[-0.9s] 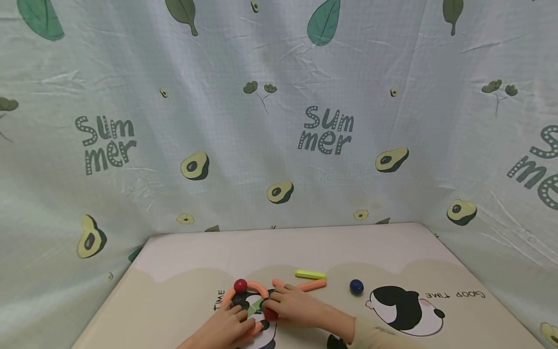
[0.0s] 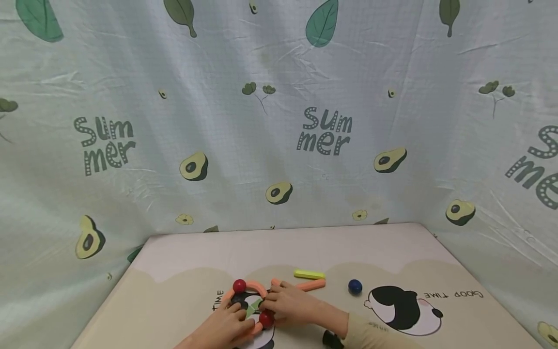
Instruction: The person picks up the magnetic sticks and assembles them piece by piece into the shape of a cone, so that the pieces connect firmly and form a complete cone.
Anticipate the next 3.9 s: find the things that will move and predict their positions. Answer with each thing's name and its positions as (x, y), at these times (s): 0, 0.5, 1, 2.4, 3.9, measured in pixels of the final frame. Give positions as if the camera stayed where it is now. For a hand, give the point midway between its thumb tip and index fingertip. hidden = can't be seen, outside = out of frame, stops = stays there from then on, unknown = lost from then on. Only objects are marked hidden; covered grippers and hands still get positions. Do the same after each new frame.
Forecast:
red magnetic ball: (266, 318) (265, 316) (265, 316) (252, 310) (254, 310)
red magnetic ball: (240, 286) (240, 286) (240, 286) (253, 279) (254, 277)
curved orange magnetic stick: (257, 287) (257, 287) (255, 284) (263, 297) (263, 294)
curved orange magnetic stick: (227, 298) (227, 298) (227, 298) (235, 281) (237, 281)
curved orange magnetic stick: (255, 330) (255, 330) (255, 330) hidden (234, 314)
left hand: (249, 333) (247, 332) (247, 330) (244, 314) (222, 297)
right hand: (263, 317) (261, 293) (259, 289) (258, 303) (278, 283)

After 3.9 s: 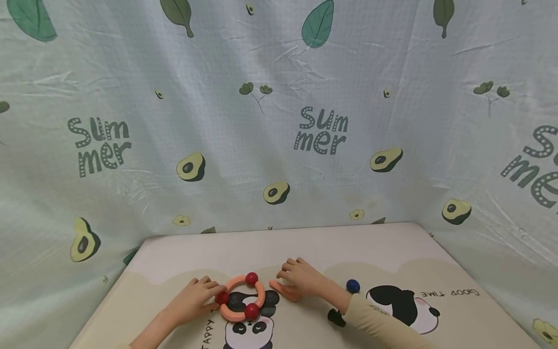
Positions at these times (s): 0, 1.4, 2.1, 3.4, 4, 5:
red magnetic ball: (252, 311) (270, 309) (273, 305) (273, 305) (273, 305) (280, 303)
red magnetic ball: (221, 298) (234, 305) (239, 305) (239, 305) (239, 305) (243, 310)
curved orange magnetic stick: (261, 295) (271, 290) (274, 288) stops
curved orange magnetic stick: (235, 282) (241, 287) (243, 285) (243, 285) (243, 285) (246, 289)
curved orange magnetic stick: (232, 315) (250, 318) (255, 317) (255, 317) (255, 317) (263, 318)
straight orange magnetic stick: (282, 289) (280, 272) (267, 258) (255, 262) stops
left hand: (220, 299) (232, 309) (235, 308) (237, 310) (236, 307) (242, 312)
right hand: (276, 283) (281, 276) (264, 261) (252, 260) (259, 263) (303, 277)

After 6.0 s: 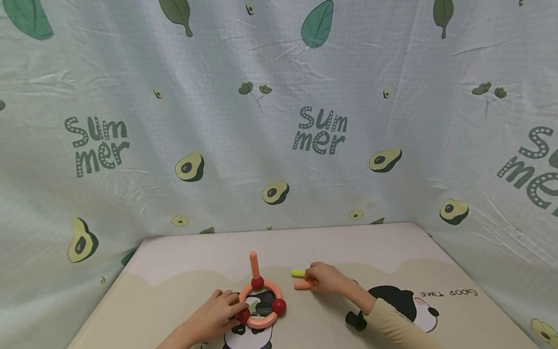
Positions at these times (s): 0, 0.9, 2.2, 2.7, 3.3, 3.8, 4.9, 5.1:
red magnetic ball: (279, 305) (279, 305) (291, 291) (292, 286) stops
red magnetic ball: (243, 314) (243, 314) (264, 314) (272, 312) stops
curved orange magnetic stick: (275, 288) (275, 288) (277, 279) stops
curved orange magnetic stick: (263, 321) (263, 321) (284, 311) (289, 305) stops
straight orange magnetic stick: (304, 285) (303, 281) (292, 273) (292, 270) (292, 267) stops
left hand: (241, 317) (242, 316) (261, 316) (269, 314) (263, 308) (242, 283) (251, 265) (251, 265)
right hand: (305, 285) (303, 282) (288, 270) (287, 267) (289, 269) (299, 273) (305, 272) (305, 271)

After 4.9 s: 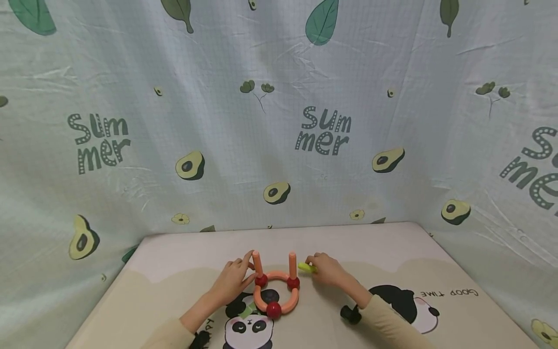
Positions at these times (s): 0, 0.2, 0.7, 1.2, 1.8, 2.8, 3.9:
yellow-green magnetic stick: (307, 268) (308, 268) (309, 276) (296, 287) (277, 289) (273, 292) (274, 292)
right hand: (306, 271) (306, 270) (304, 277) (289, 286) (271, 287) (270, 287) (336, 273)

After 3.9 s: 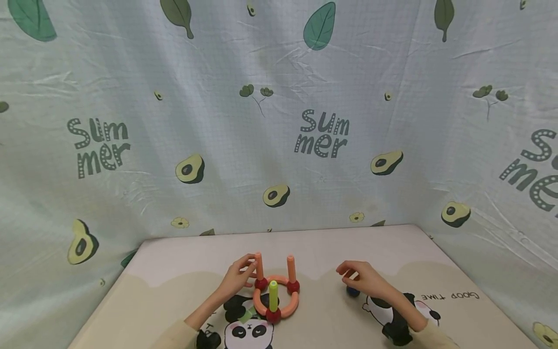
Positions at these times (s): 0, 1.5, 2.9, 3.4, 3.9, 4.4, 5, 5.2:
blue magnetic ball: (352, 290) (352, 288) (323, 259) (305, 248) (284, 250) (280, 252) stops
left hand: (256, 260) (256, 260) (256, 259) (257, 259) (260, 260) (263, 260) (269, 263) (263, 264)
right hand: (336, 276) (345, 291) (316, 259) (300, 251) (281, 252) (276, 253) (273, 256) (273, 256)

